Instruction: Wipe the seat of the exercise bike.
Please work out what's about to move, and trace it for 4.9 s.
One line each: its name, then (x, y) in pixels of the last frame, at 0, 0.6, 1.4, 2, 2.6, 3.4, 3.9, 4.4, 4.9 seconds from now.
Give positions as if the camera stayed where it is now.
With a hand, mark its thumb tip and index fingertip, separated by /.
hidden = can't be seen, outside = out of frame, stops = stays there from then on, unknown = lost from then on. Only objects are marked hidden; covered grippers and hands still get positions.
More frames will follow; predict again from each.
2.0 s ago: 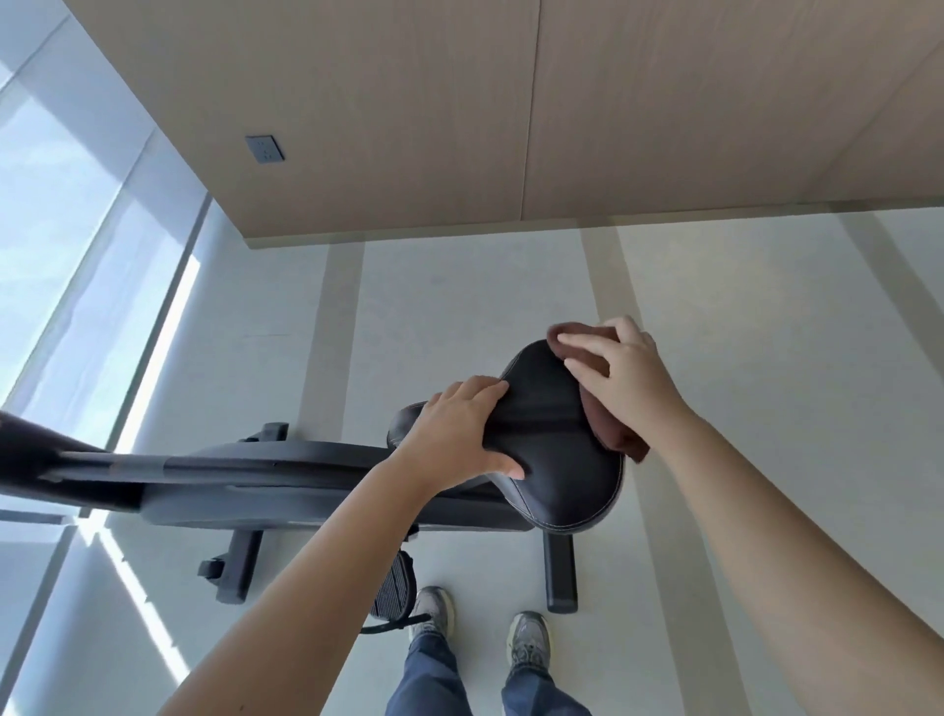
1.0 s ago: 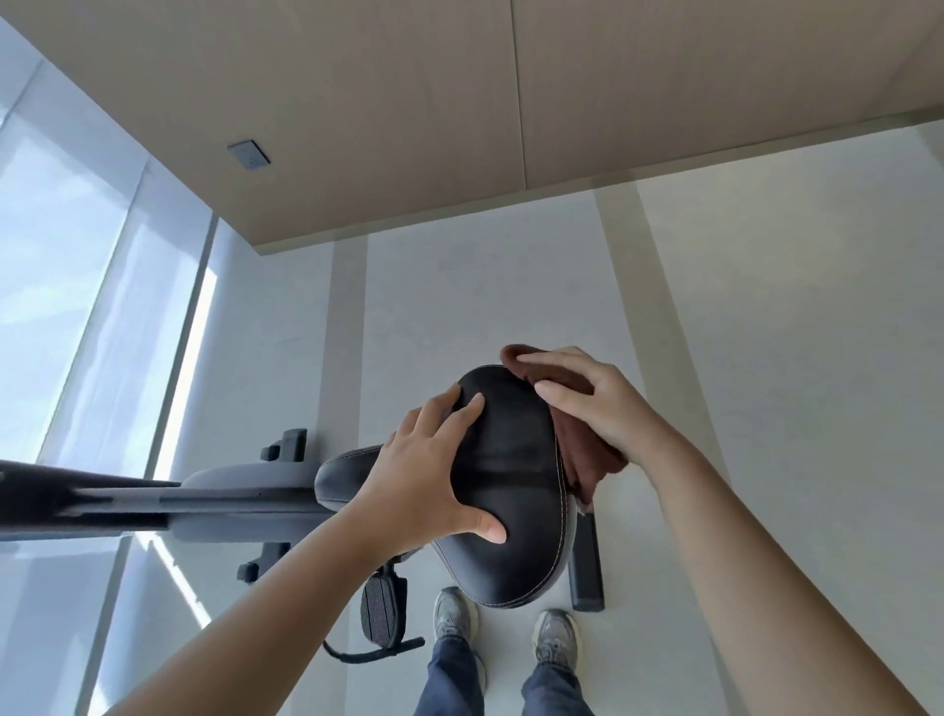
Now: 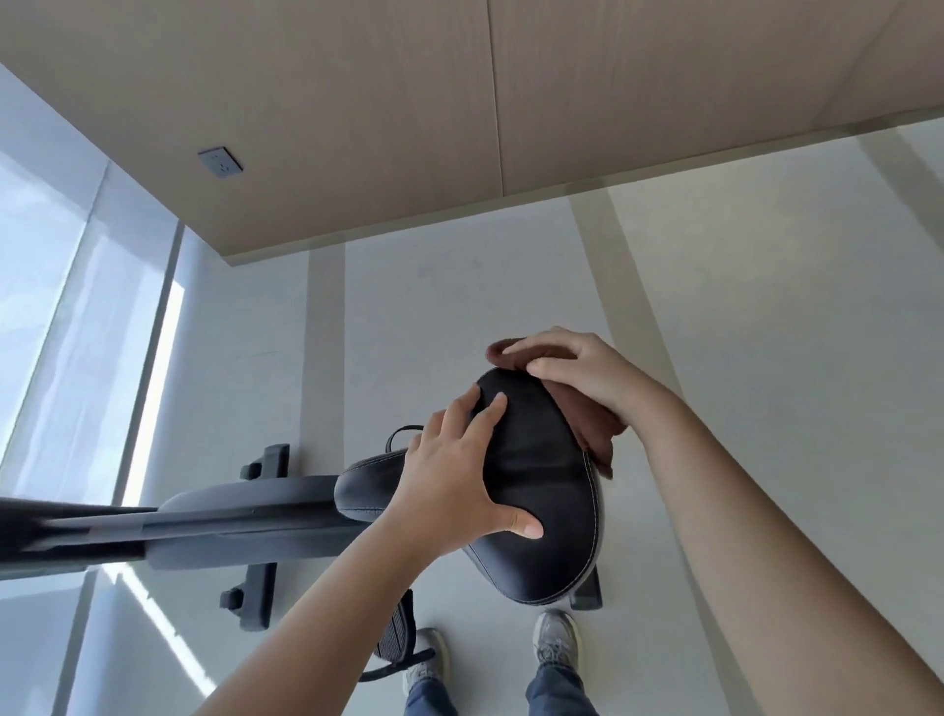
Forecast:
brown cleaning cloth: (575, 402) (590, 538) (552, 578) (516, 538) (399, 487) (438, 436) (478, 432) (393, 511) (434, 504)
left hand: (542, 531)/(506, 386) (544, 519)/(507, 385) (415, 509)/(418, 444) (341, 514)/(346, 488) (315, 550)/(297, 508) (379, 513)/(339, 452) (377, 509)/(334, 467) (398, 633)/(345, 602) (439, 669)/(386, 644)
right hand: (525, 366)/(501, 352) (594, 476)/(597, 445) (549, 546)/(577, 528) (465, 517)/(459, 483) (322, 490)/(307, 480) (360, 466)/(352, 468) (395, 447)/(398, 433) (361, 557)/(344, 538) (380, 553)/(386, 525)

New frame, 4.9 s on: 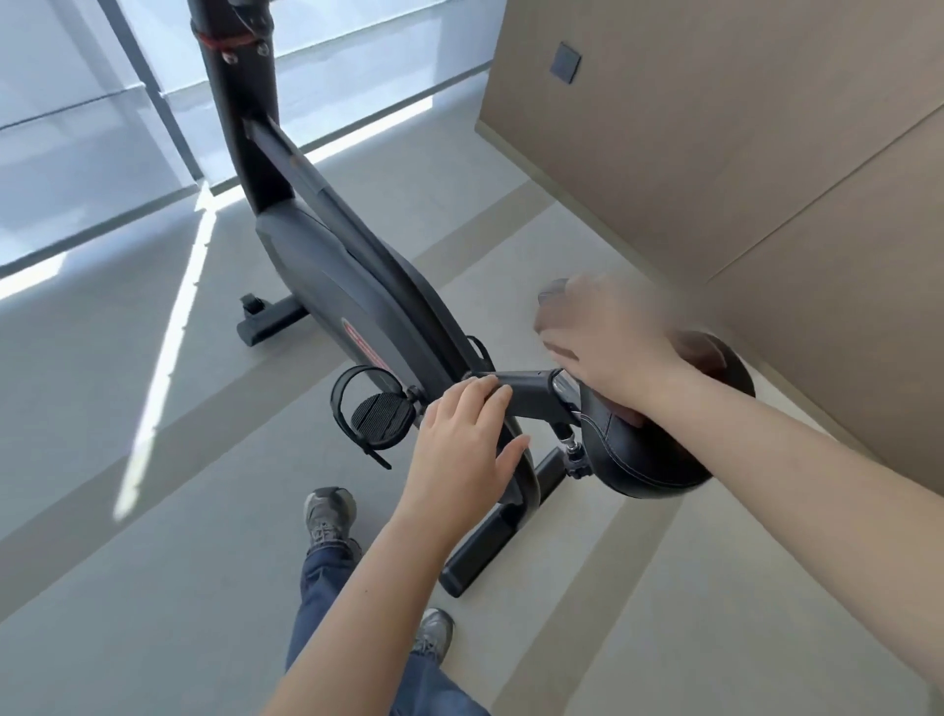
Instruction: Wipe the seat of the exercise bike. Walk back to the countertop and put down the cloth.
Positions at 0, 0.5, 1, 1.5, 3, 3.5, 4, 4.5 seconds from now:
brown cleaning cloth: (619, 354) (665, 432) (686, 415) (680, 415) hidden hidden hidden hidden
left hand: (520, 438)/(502, 390) (508, 456)/(491, 409) (585, 451)/(574, 391) (623, 446)/(626, 391) unknown
right hand: (553, 342)/(563, 336) (582, 445)/(599, 442) (623, 404)/(637, 350) (648, 439)/(664, 381) unknown

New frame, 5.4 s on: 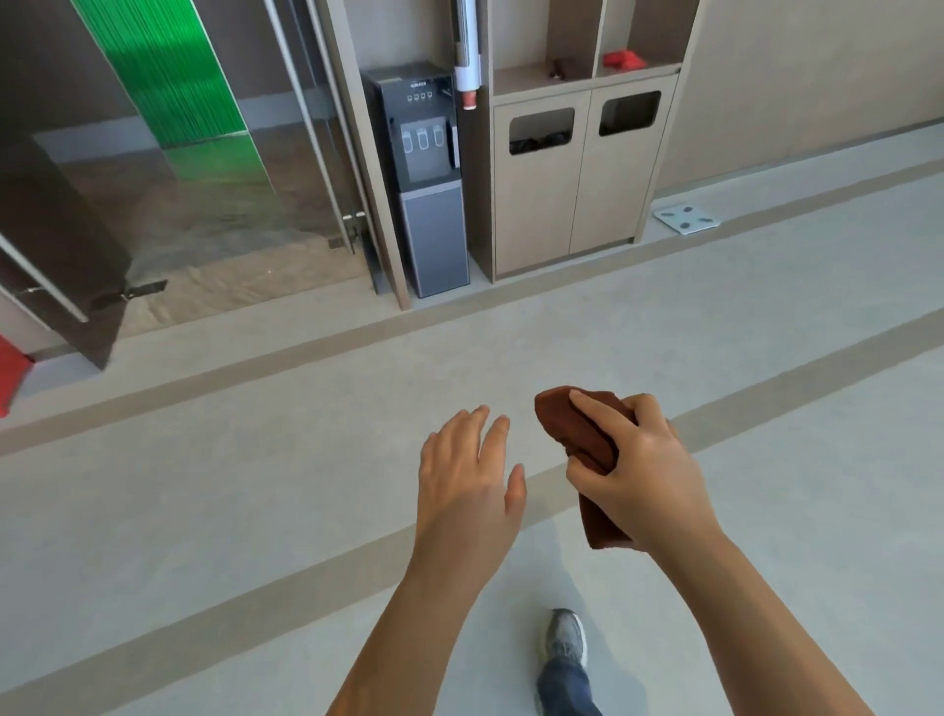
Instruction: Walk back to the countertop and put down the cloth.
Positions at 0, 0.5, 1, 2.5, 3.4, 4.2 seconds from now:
brown cleaning cloth: (590, 453) (562, 204) (478, 132) outside outside outside
left hand: (514, 477)/(499, 431) (523, 207)/(510, 184) (453, 135)/(444, 121) outside outside outside
right hand: (571, 452)/(570, 386) (552, 206)/(550, 167) (470, 134)/(469, 106) outside outside outside

